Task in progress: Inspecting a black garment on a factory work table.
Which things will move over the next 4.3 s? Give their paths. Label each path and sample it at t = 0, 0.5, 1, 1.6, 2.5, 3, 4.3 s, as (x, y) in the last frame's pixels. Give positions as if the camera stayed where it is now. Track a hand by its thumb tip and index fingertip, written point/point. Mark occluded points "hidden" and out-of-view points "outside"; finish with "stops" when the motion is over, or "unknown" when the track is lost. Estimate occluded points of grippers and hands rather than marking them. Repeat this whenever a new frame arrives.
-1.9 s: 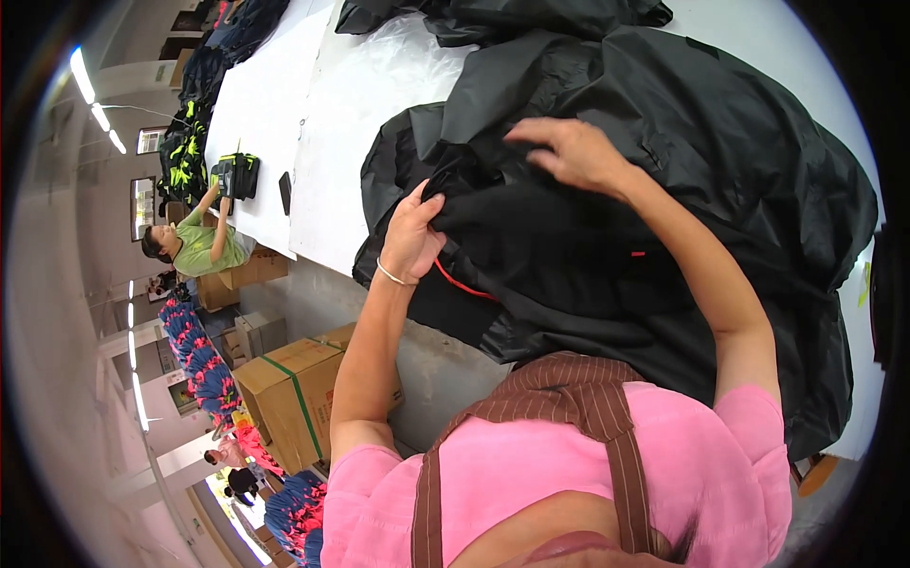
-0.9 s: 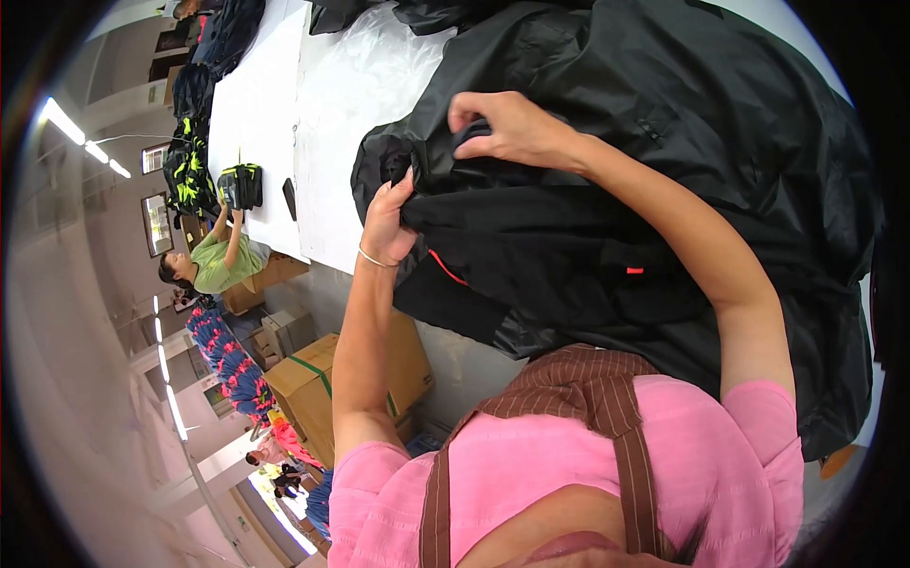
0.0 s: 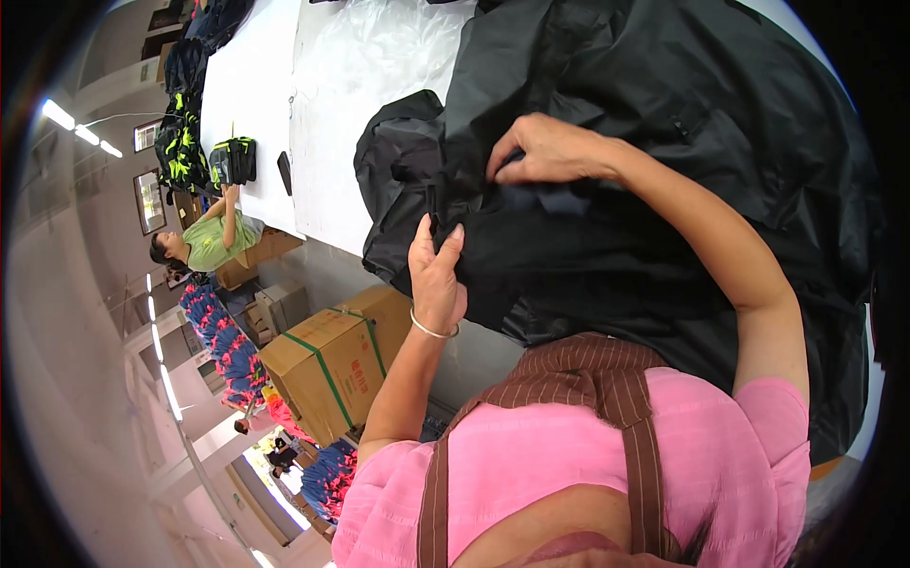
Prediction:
black garment with red tag: (626, 185) (627, 188) (639, 202) (627, 198) (622, 199) (627, 201) (616, 210)
small dark navy cloth wad: (509, 160) (522, 225) (531, 292) hidden hidden hidden hidden
left hand: (463, 227)/(457, 202) (461, 249)/(457, 218) (451, 242)/(465, 213) (415, 182)/(433, 164) (447, 192)/(442, 174) (449, 204)/(412, 180) (417, 258)/(440, 246)
right hand: (513, 177)/(492, 167) (552, 175)/(542, 157) (526, 309)/(489, 287) (508, 230)/(518, 230) (470, 199)/(485, 199) (462, 165)/(481, 180) (512, 234)/(505, 231)

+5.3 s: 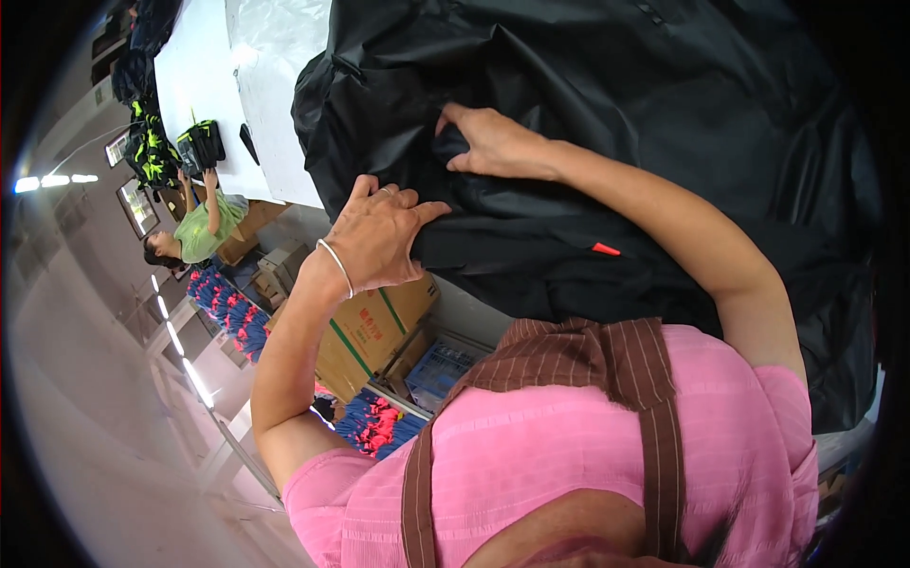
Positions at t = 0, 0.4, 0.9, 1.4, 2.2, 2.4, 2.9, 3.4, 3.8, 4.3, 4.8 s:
black garment with red tag: (597, 135) (577, 131) (565, 147) (563, 139) (573, 147) (586, 141) (577, 180) (574, 144) (568, 146) (589, 174) (617, 158)
small dark navy cloth wad: (451, 142) hidden hidden hidden (473, 149) (485, 129) (505, 136) (551, 131) (593, 129) (651, 130) (730, 75)
left hand: (409, 267)/(442, 208) (405, 250)/(429, 223) (422, 244)/(440, 220) (425, 251)/(446, 227) (475, 264)/(492, 219) (484, 265)/(496, 226) (439, 273)/(464, 258) (447, 261)/(468, 246) (451, 258)/(466, 248) (516, 296)/(538, 242) (562, 225)/(579, 179)
right hand: (453, 161)/(443, 131) (451, 160)/(451, 153) (456, 158)/(459, 146) (468, 158)/(473, 155) (467, 162)/(466, 137) (473, 146)/(472, 123) (470, 116)/(475, 97) (467, 150)/(468, 140) (474, 134)/(480, 127) (639, 133)/(630, 122) (727, 41)/(719, 29)

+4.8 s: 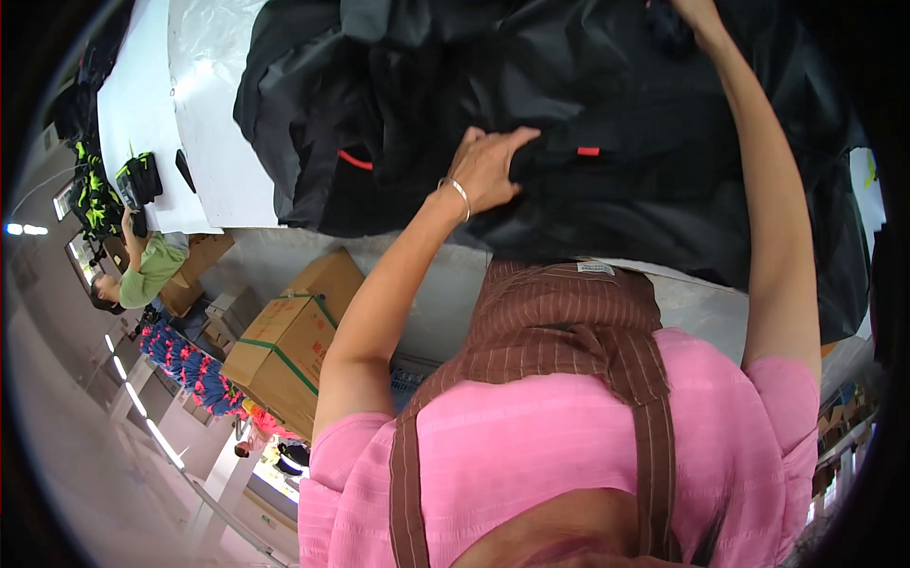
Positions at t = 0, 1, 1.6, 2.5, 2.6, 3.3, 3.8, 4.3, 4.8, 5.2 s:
black garment with red tag: (569, 114) (584, 148) (578, 149) (577, 187) (576, 187) (574, 182) (579, 181) (605, 122) (597, 119) (584, 107)
small dark navy cloth wad: (667, 28) (548, 116) (619, 227) (560, 276) (558, 277) (595, 198) (599, 203) (603, 208) (607, 213) (584, 190)
left hand: (520, 193)/(533, 140) (507, 289)/(534, 248) (516, 296)/(541, 250) (605, 187)/(650, 159) (606, 188)/(651, 159) unknown
right hand: outside (506, 88)/(490, 82) (613, 243)/(603, 227) (560, 287)/(545, 257) (559, 288)/(542, 263) (544, 224)/(564, 224) (545, 243)/(549, 242) (547, 232)/(554, 226) (587, 224)/(597, 201) (578, 200)/(581, 186)

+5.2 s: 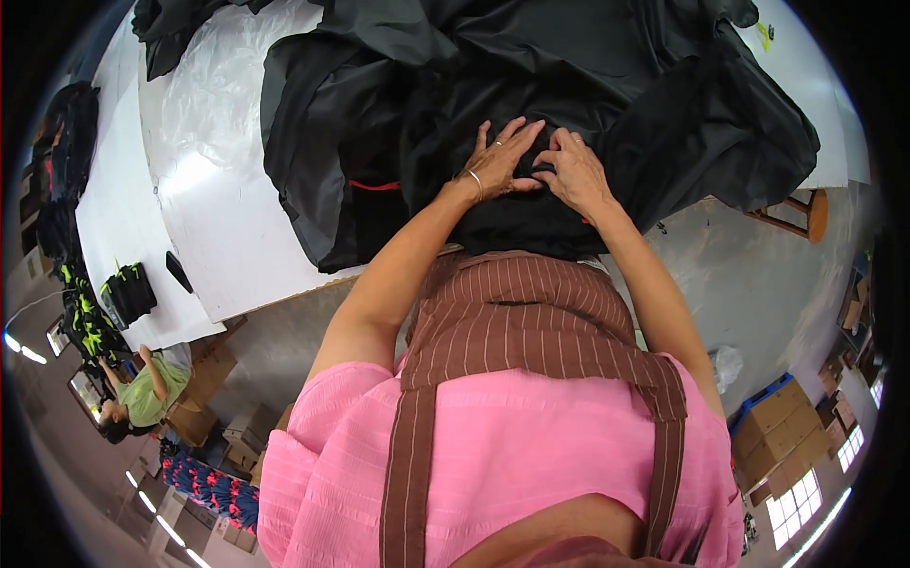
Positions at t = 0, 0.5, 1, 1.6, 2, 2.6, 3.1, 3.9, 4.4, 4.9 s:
black garment with red tag: (519, 99) (515, 98) (518, 97) (521, 96) (516, 95) (526, 95) (542, 98) (552, 87) (574, 82) (569, 83)
small dark navy cloth wad: (546, 165) (536, 165) (546, 173) (571, 171) (588, 170) hidden hidden hidden hidden hidden
right hand: (545, 175)/(543, 163) (543, 174)/(534, 165) (550, 182)/(542, 171) (539, 175)/(536, 164) (580, 167)/(587, 162) (652, 213)/(645, 186) (650, 207)/(641, 197) (696, 190)/(698, 168) (678, 183)/(667, 152) (672, 186)/(665, 171)

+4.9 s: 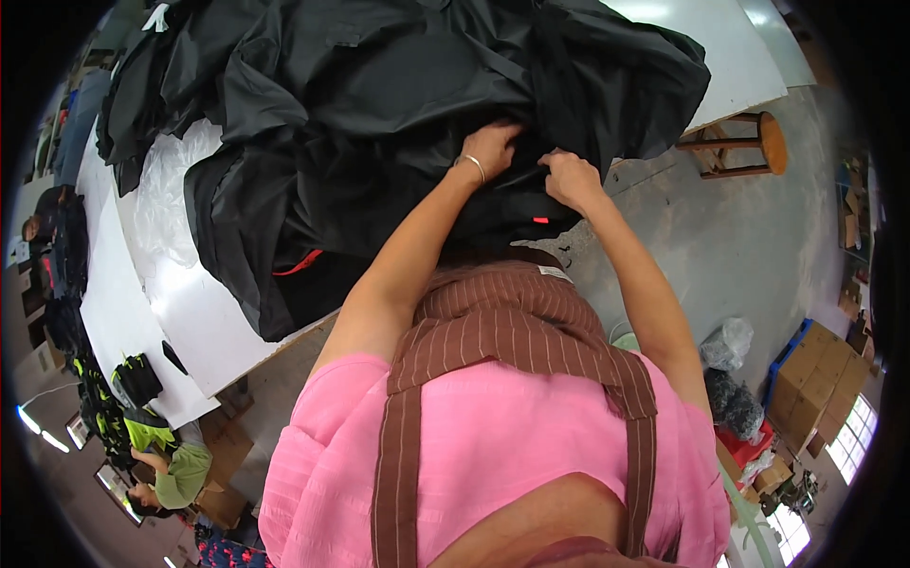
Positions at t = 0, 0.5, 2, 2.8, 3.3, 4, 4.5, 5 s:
black garment with red tag: (419, 121) (408, 113) (404, 125) (430, 98) (456, 105) (453, 107) (447, 119) (458, 133)
small dark navy cloth wad: hidden (543, 137) (576, 127) hidden hidden (551, 111) (577, 120) hidden
left hand: (511, 146)/(521, 130) (513, 173)/(526, 154) (514, 171)/(527, 148) (495, 186)/(502, 185) (541, 123)/(531, 106) (525, 156)/(532, 151) (504, 200)/(498, 199) (541, 150)/(553, 126)
right hand: (555, 174)/(546, 163) (537, 123)/(548, 116) (563, 120)/(561, 115) (648, 103)/(617, 81) (659, 162)/(630, 147) (542, 94)/(516, 72) (565, 116)/(549, 102) (595, 197)/(591, 199)

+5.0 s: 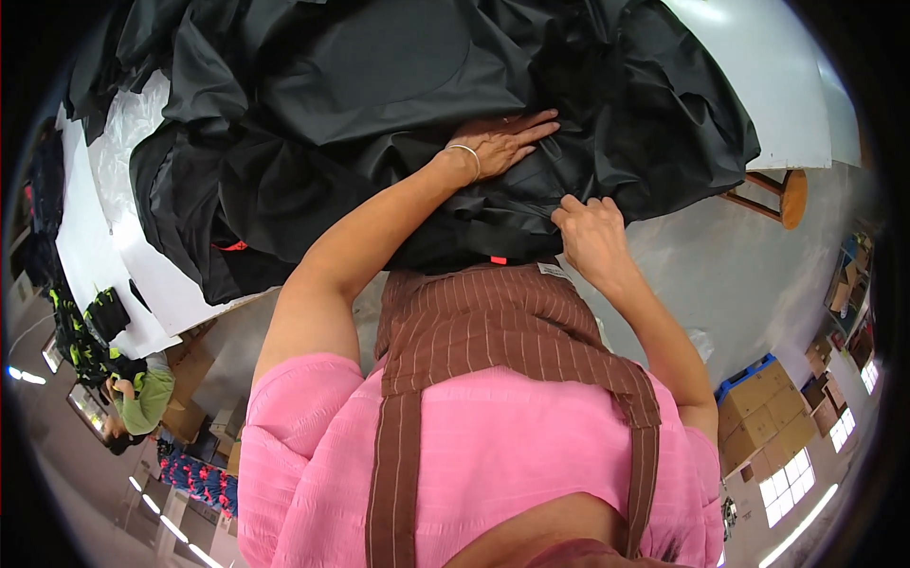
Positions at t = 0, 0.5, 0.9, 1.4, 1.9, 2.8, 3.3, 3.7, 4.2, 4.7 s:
small dark navy cloth wad: hidden hidden hidden hidden (621, 164) (622, 155) (622, 150) (664, 135) hidden hidden
left hand: (529, 150)/(553, 125) (531, 148)/(556, 121) (531, 149)/(555, 123) (584, 192)/(596, 166) (580, 188)/(600, 150) unknown
right hand: (573, 226)/(569, 226) (584, 254)/(579, 252) (592, 259)/(588, 258) (573, 224)/(570, 205) (612, 147)/(614, 139) (617, 159)/(612, 144) (623, 147)/(625, 138) (670, 142)/(654, 113) (646, 170)/(631, 160) (642, 178)/(627, 161)

